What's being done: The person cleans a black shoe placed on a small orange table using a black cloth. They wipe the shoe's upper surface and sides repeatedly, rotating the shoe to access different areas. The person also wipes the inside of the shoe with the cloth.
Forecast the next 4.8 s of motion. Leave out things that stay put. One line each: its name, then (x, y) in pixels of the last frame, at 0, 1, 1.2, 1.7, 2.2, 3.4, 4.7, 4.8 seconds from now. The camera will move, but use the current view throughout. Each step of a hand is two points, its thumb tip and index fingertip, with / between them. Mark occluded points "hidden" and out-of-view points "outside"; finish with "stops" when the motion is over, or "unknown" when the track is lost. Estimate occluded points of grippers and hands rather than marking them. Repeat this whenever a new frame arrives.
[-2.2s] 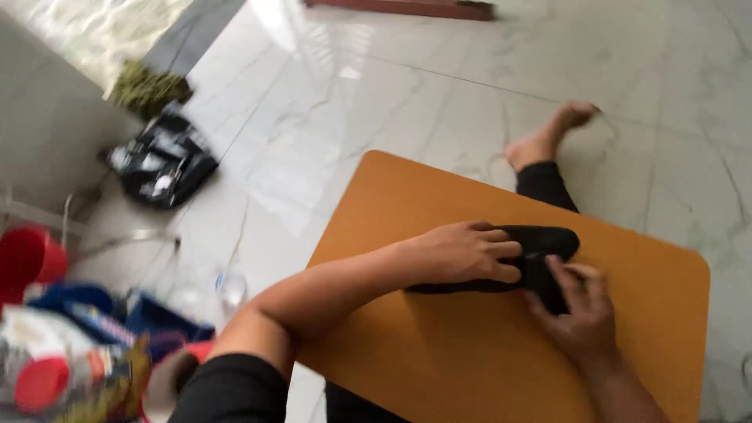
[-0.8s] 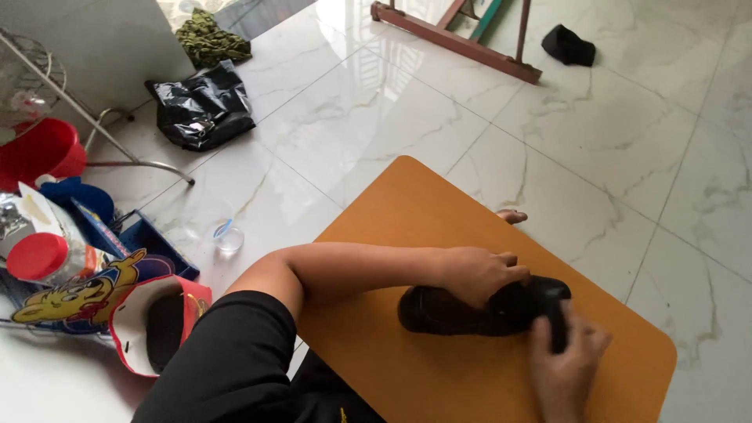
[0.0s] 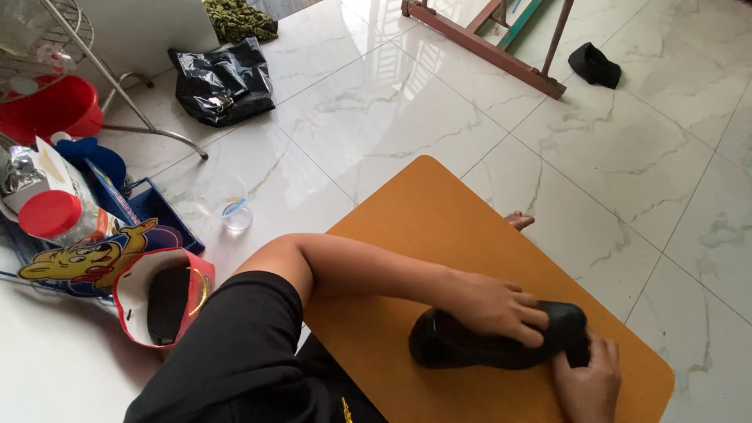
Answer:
black leather shoe: (496, 336) (481, 324) (483, 325) (480, 327) (482, 326) (485, 329) stops
black oval shoe brush: (575, 343) (565, 337) (568, 332) (535, 343) (551, 325) (560, 324) (564, 314) (562, 311)
left hand: (512, 335)/(527, 338) (501, 328)/(507, 338) (502, 329)/(511, 342) (501, 330)/(518, 349) (501, 325)/(510, 337) (510, 331)/(517, 332) (513, 338)/(516, 332) (516, 335)/(537, 322)
right hand: (559, 349)/(581, 335) (559, 343)/(576, 320) (561, 338)/(580, 317) (526, 344)/(537, 318) (545, 331)/(554, 309) (557, 327)/(569, 309) (554, 315)/(574, 298) (550, 311)/(570, 298)

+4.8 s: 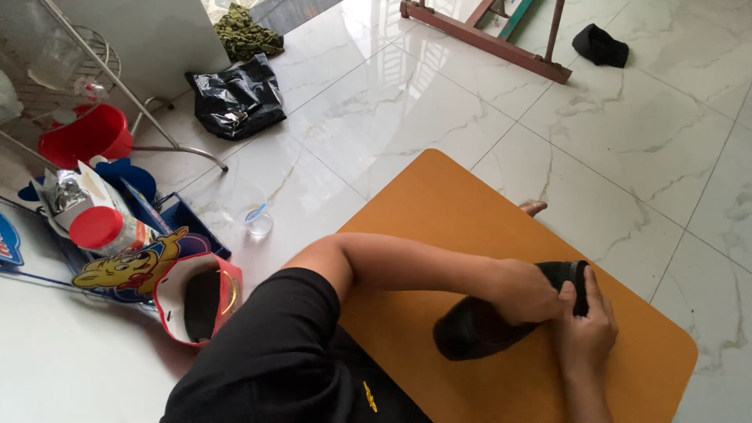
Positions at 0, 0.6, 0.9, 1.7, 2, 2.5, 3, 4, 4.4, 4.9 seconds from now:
black leather shoe: (508, 311) (517, 310) (520, 310) (523, 313) (520, 313) (521, 314) (520, 315) (521, 312) (522, 312) (516, 309)
black oval shoe brush: (578, 288) (594, 287) (596, 288) (598, 291) (597, 292) (598, 294) (598, 295) (599, 291) stops
left hand: (534, 315)/(554, 300) (542, 315)/(541, 316) (553, 310)/(540, 308) (552, 309)/(546, 304) (553, 308)/(541, 304) (543, 320)/(551, 307) (546, 320)/(575, 308) (548, 312)/(579, 298) (554, 310)/(568, 302) (543, 310)/(547, 305)
right hand: (566, 288)/(587, 274) (584, 288)/(605, 272) (582, 291)/(604, 273) (583, 293)/(606, 275) (583, 293)/(607, 276) (583, 295)/(606, 277) (583, 298)/(608, 279) (584, 295)/(608, 275) (583, 296)/(608, 276) (579, 291)/(602, 274)

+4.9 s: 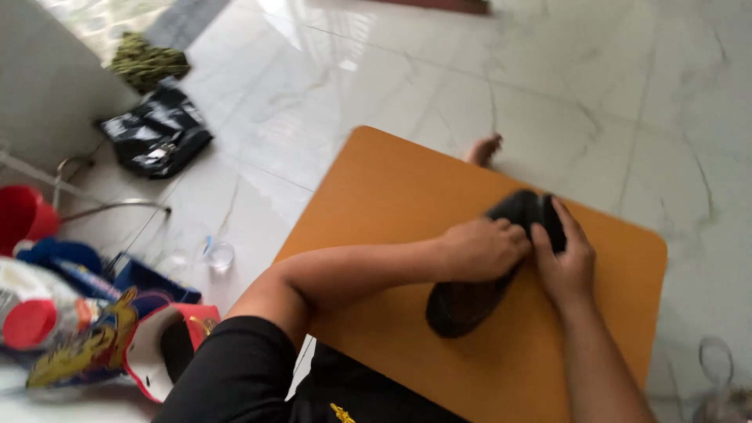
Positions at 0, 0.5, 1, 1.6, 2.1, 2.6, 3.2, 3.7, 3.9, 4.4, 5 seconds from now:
black leather shoe: (483, 263) (482, 263) (482, 264) (489, 264) (494, 258) (499, 265) (500, 264) (502, 265) (503, 265) (499, 262) (497, 259)
black oval shoe brush: (550, 223) (559, 232) (556, 232) (559, 225) (571, 228) (566, 230) (564, 234) (574, 224) (580, 222) (571, 221) (568, 221)
left hand: (508, 257)/(512, 250) (496, 258)/(513, 252) (496, 264)/(514, 254) (512, 266)/(523, 251) (515, 265)/(539, 244) (526, 263)/(532, 264) (524, 253)/(528, 252) (530, 256)/(541, 252) (529, 254)/(549, 249) (525, 253)/(526, 247) (524, 248)/(519, 245)
right hand: (535, 227)/(555, 202) (546, 234)/(568, 209) (542, 234)/(563, 210) (543, 235)/(565, 205) (552, 237)/(577, 209) (553, 244)/(567, 218) (553, 246)/(558, 217) (567, 235)/(577, 207) (573, 230)/(586, 203) (561, 229)/(576, 203) (557, 228)/(575, 204)

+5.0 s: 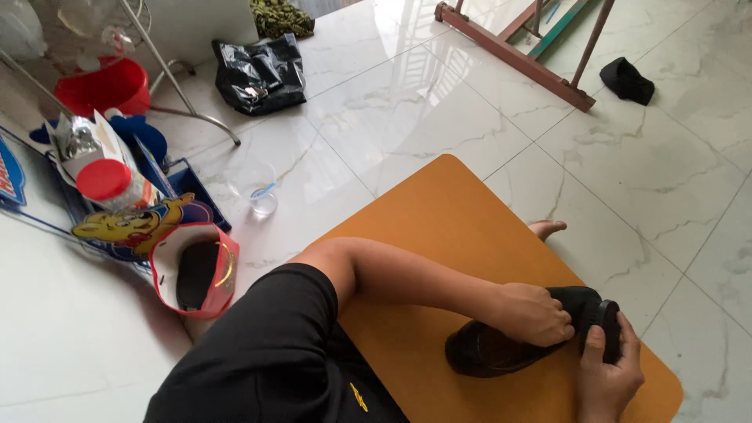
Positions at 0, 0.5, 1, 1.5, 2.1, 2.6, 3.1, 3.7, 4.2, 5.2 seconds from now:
black oval shoe brush: (606, 330) (607, 329) (607, 334) (610, 334) (589, 335) (600, 334) (611, 331) (614, 333) (597, 334) (607, 334)
left hand: (555, 335)/(549, 330) (537, 335)/(548, 334) (543, 342)/(554, 334) (545, 342)/(545, 333) (549, 342)/(552, 337) (538, 345)/(551, 338) (553, 339)/(545, 335) (562, 343)/(555, 339) (559, 342)/(566, 335) (557, 342)/(556, 337)
right hand: (595, 331)/(618, 319) (592, 334)/(620, 317) (593, 334)/(624, 328) (597, 335)/(625, 329) (588, 342)/(597, 323) (593, 336)/(615, 325) (601, 331)/(626, 322) (609, 335)/(626, 325) (583, 336)/(611, 321) (595, 337)/(620, 324)

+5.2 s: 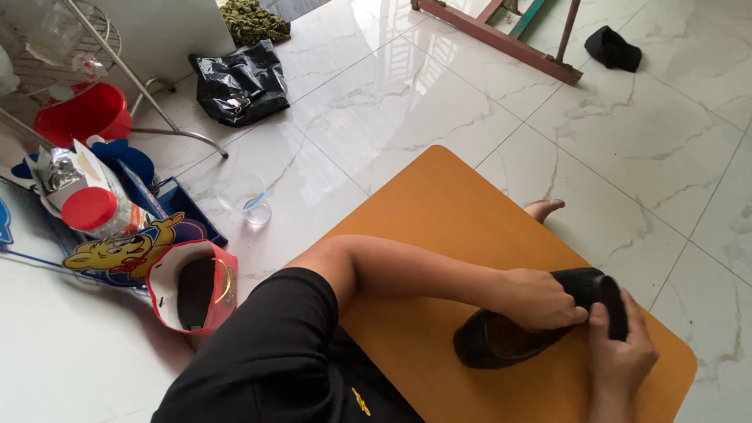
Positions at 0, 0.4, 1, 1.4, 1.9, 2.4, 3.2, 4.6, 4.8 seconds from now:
black leather shoe: (530, 318) (531, 319) (530, 318) (528, 315) (521, 308) (514, 314) stops
black oval shoe brush: (611, 307) (618, 304) (609, 305) (606, 305) (601, 297) (586, 311) (605, 313) (592, 314) (581, 326)
left hand: (560, 320)/(560, 315) (563, 320)/(558, 316) (562, 317)/(557, 312) (553, 315)/(553, 311) (555, 307)/(548, 302) (542, 319)/(534, 313) (534, 324)/(542, 317) (542, 313)/(543, 306) (528, 322)/(534, 316)
right hand: (598, 311)/(623, 296) (611, 306)/(631, 295) (597, 311)/(618, 291) (598, 308)/(614, 293) (593, 302)/(608, 282) (575, 313)/(595, 299) (590, 311)/(620, 305) (580, 322)/(595, 307) (564, 330)/(589, 311)

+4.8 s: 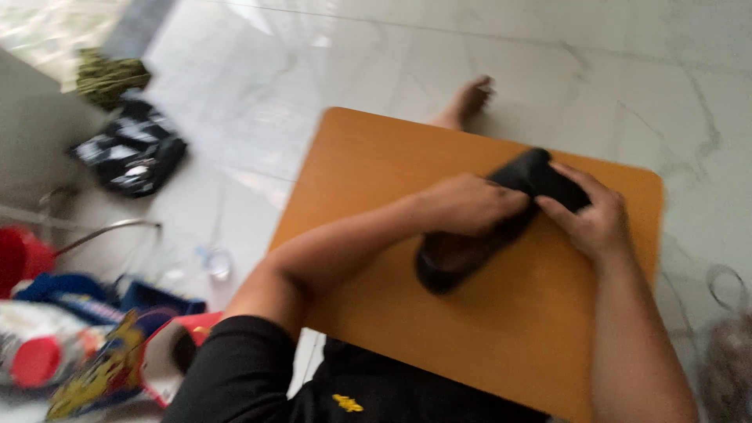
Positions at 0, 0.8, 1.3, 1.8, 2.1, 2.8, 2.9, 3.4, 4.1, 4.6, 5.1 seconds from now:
black leather shoe: (482, 221) (493, 216) (491, 217) (491, 218) (490, 219) (491, 224) (491, 223) (490, 220) (498, 231) (484, 232) (475, 226)
black oval shoe brush: (558, 187) (568, 178) (565, 178) (566, 180) (569, 180) (569, 174) (563, 175) (567, 164) (531, 208) (509, 222) (525, 209)
left hand: (500, 217)/(503, 207) (504, 222)/(515, 202) (502, 223)/(516, 201) (504, 226)/(513, 205) (502, 225)/(519, 206) (520, 219)/(524, 210) (517, 221)/(538, 202) (503, 229)/(527, 207) (521, 170)/(534, 145) (521, 163)/(541, 141) (516, 167)/(516, 155)
right hand: (543, 201)/(559, 167) (554, 192)/(570, 159) (551, 193)/(568, 159) (552, 192)/(569, 160) (553, 194)/(571, 161) (555, 185)/(575, 156) (549, 187)/(571, 158) (554, 178)/(568, 150) (522, 231)/(534, 187) (499, 240)/(499, 198) (521, 229)/(515, 195)

